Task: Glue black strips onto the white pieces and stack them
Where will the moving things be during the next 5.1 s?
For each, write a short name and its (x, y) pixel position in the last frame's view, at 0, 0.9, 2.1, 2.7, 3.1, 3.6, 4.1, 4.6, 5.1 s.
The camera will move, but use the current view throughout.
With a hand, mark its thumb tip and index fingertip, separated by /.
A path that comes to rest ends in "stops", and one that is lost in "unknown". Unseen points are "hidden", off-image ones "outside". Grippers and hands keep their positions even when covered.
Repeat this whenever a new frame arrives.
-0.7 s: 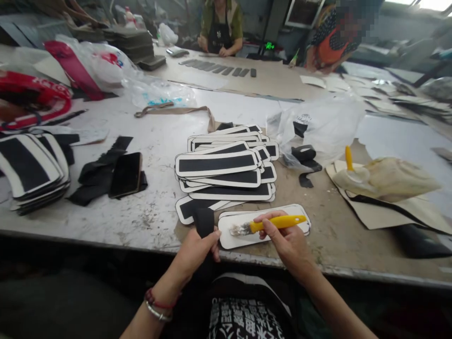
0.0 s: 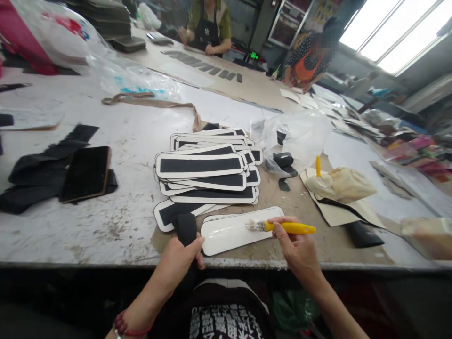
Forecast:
yellow-handled glue brush: (280, 227) (305, 236) (276, 233) (321, 234) (326, 236) (243, 265) (270, 266) (271, 234) (230, 220)
bunch of black strips: (186, 234) (186, 231) (185, 232) (184, 232) (176, 245) (200, 271) (210, 278) (175, 245) (184, 233)
black strip: hidden hidden hidden hidden hidden hidden (240, 258) (265, 256) (242, 237)
left hand: (206, 236)/(204, 248) (207, 235)/(201, 255) (205, 236)/(202, 253) (208, 236)/(201, 247) (198, 238)/(200, 250) (224, 272)/(227, 294) (237, 284)/(238, 290) (204, 243)/(198, 241) (205, 237)/(201, 246)
right hand: (276, 225)/(273, 224) (294, 235)/(289, 228) (272, 231)/(268, 229) (312, 231)/(308, 225) (309, 228)/(296, 230) (214, 261)/(221, 271) (252, 246)/(257, 252) (251, 245)/(262, 250) (217, 229)/(220, 228)

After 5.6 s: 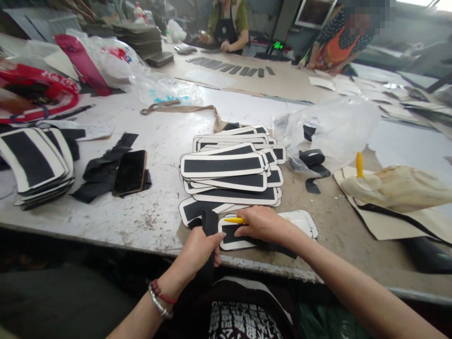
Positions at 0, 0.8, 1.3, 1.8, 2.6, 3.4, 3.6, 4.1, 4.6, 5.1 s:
yellow-handled glue brush: (250, 221) (313, 219) (311, 219) (310, 218) (327, 229) (337, 239) (336, 244) (336, 251) (331, 256) (331, 265)
bunch of black strips: (208, 228) (213, 227) (215, 226) (216, 226) (198, 227) (185, 225) (183, 226) (182, 228) (177, 227) (175, 228)
white rounded piece: (265, 231) (265, 231) (265, 231) (265, 231) (258, 232) (255, 229) (254, 231) (256, 232) (249, 233) (255, 234)
black strip: (261, 238) (257, 233) (251, 233) (254, 231) (256, 231) (254, 227) (253, 230) (255, 231) (248, 232) (254, 234)
right hand: (238, 233)/(241, 226) (299, 221)/(302, 221) (296, 220)/(300, 220) (295, 219)/(302, 219) (308, 221)/(312, 235) (306, 227)/(314, 239) (306, 231)/(315, 244) (307, 235)/(314, 246) (302, 237)/(309, 251) (311, 238)/(312, 250)

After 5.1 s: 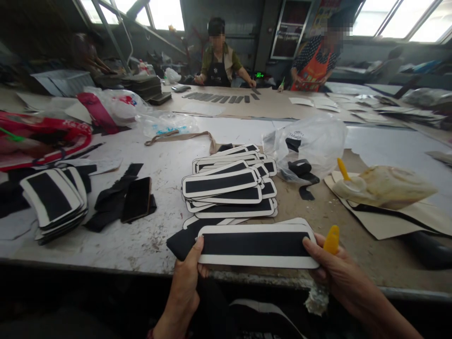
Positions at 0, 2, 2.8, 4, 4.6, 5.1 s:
yellow-handled glue brush: (326, 264) (378, 172) hidden (308, 236) (317, 241) (290, 252)
bunch of black strips: (182, 245) hidden (221, 234) (215, 240) stops
white rounded piece: (256, 245) (220, 191) stops
black strip: (256, 245) (220, 191) stops
right hand: (303, 240)/(309, 253) (368, 171)/(371, 173) unknown

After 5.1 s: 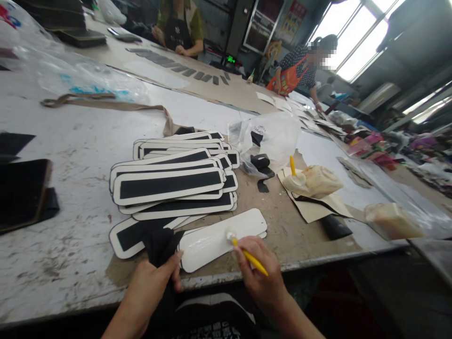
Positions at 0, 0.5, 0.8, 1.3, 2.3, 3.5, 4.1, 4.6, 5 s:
yellow-handled glue brush: (246, 253) (254, 244) (228, 262) (202, 280) hidden (209, 231) (272, 218) stops
bunch of black strips: (161, 249) (158, 250) (155, 250) (144, 286) (158, 321) (155, 254) (160, 245) (166, 244) (170, 243)
black strip: hidden hidden hidden hidden hidden (231, 246) (227, 237) stops
left hand: (184, 249)/(175, 278) (183, 250)/(175, 280) (183, 248)/(175, 278) (175, 283)/(174, 308) (190, 321)/(189, 327) (186, 250)/(179, 272) (193, 251)/(180, 274) unknown
right hand: (242, 250)/(236, 248) (247, 244)/(243, 241) (229, 256)/(223, 256) (175, 269)/(188, 272) unknown

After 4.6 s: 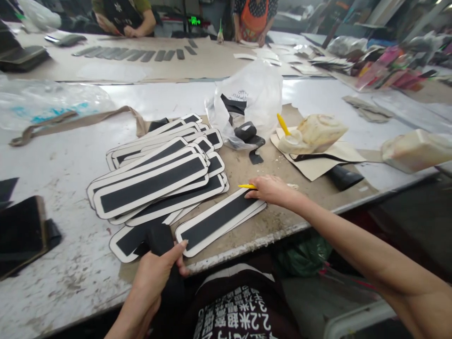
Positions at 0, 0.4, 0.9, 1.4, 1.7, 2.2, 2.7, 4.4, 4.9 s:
yellow-handled glue brush: (265, 186) (265, 188) (264, 188) (271, 185) (275, 183) (286, 189) (256, 187) (324, 124) (309, 125)
bunch of black strips: (157, 242) (162, 240) (162, 241) (161, 241) (155, 249) (128, 262) (86, 267) hidden hidden
white rounded piece: (220, 220) (220, 220) (220, 220) (220, 220) (225, 218) (221, 214) (196, 221) (155, 182) (155, 182)
black strip: (220, 220) (219, 221) (219, 220) (221, 219) (225, 218) (221, 215) (195, 221) (155, 182) (155, 182)
right hand: (248, 195)/(253, 192) (247, 196)/(253, 193) (248, 196)/(253, 193) (258, 184)/(260, 187) (257, 187)/(266, 191) (258, 187)/(273, 188) (230, 188)/(248, 192) (317, 120)/(320, 122) (302, 128)/(303, 128)

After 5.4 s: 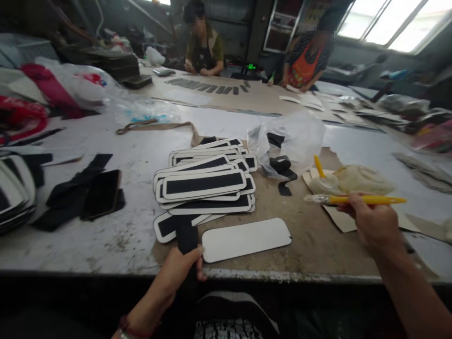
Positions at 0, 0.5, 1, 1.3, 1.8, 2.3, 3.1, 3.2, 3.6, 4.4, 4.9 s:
yellow-handled glue brush: (355, 200) (247, 240) (281, 235) (303, 233) (289, 248) (250, 244) (214, 276) (221, 283) (231, 288) (263, 274) (263, 244)
bunch of black strips: (186, 239) (184, 245) (182, 244) (184, 243) (184, 242) (176, 246) (178, 273) (183, 273) (178, 275) (202, 298) (179, 250)
black strip: hidden hidden hidden hidden hidden hidden hidden hidden (198, 272) (237, 273) (261, 275)
left hand: (208, 248)/(200, 267) (202, 251)/(197, 269) (202, 250)/(197, 268) (204, 249)/(199, 267) (204, 249)/(198, 269) (195, 249)/(194, 258) (204, 278)/(196, 320) (208, 281)/(203, 319) (209, 277)/(214, 287) (223, 310)/(224, 306) (202, 251)/(199, 252)
right hand: (348, 190)/(340, 190) (240, 235)/(239, 237) (276, 232)/(278, 230) (298, 231)/(297, 229) (280, 248)/(275, 240) (252, 239)/(247, 239) (181, 280)/(198, 279) (187, 277)/(203, 277) (198, 273)/(214, 270) (251, 243)/(254, 246) (238, 259)/(250, 262)

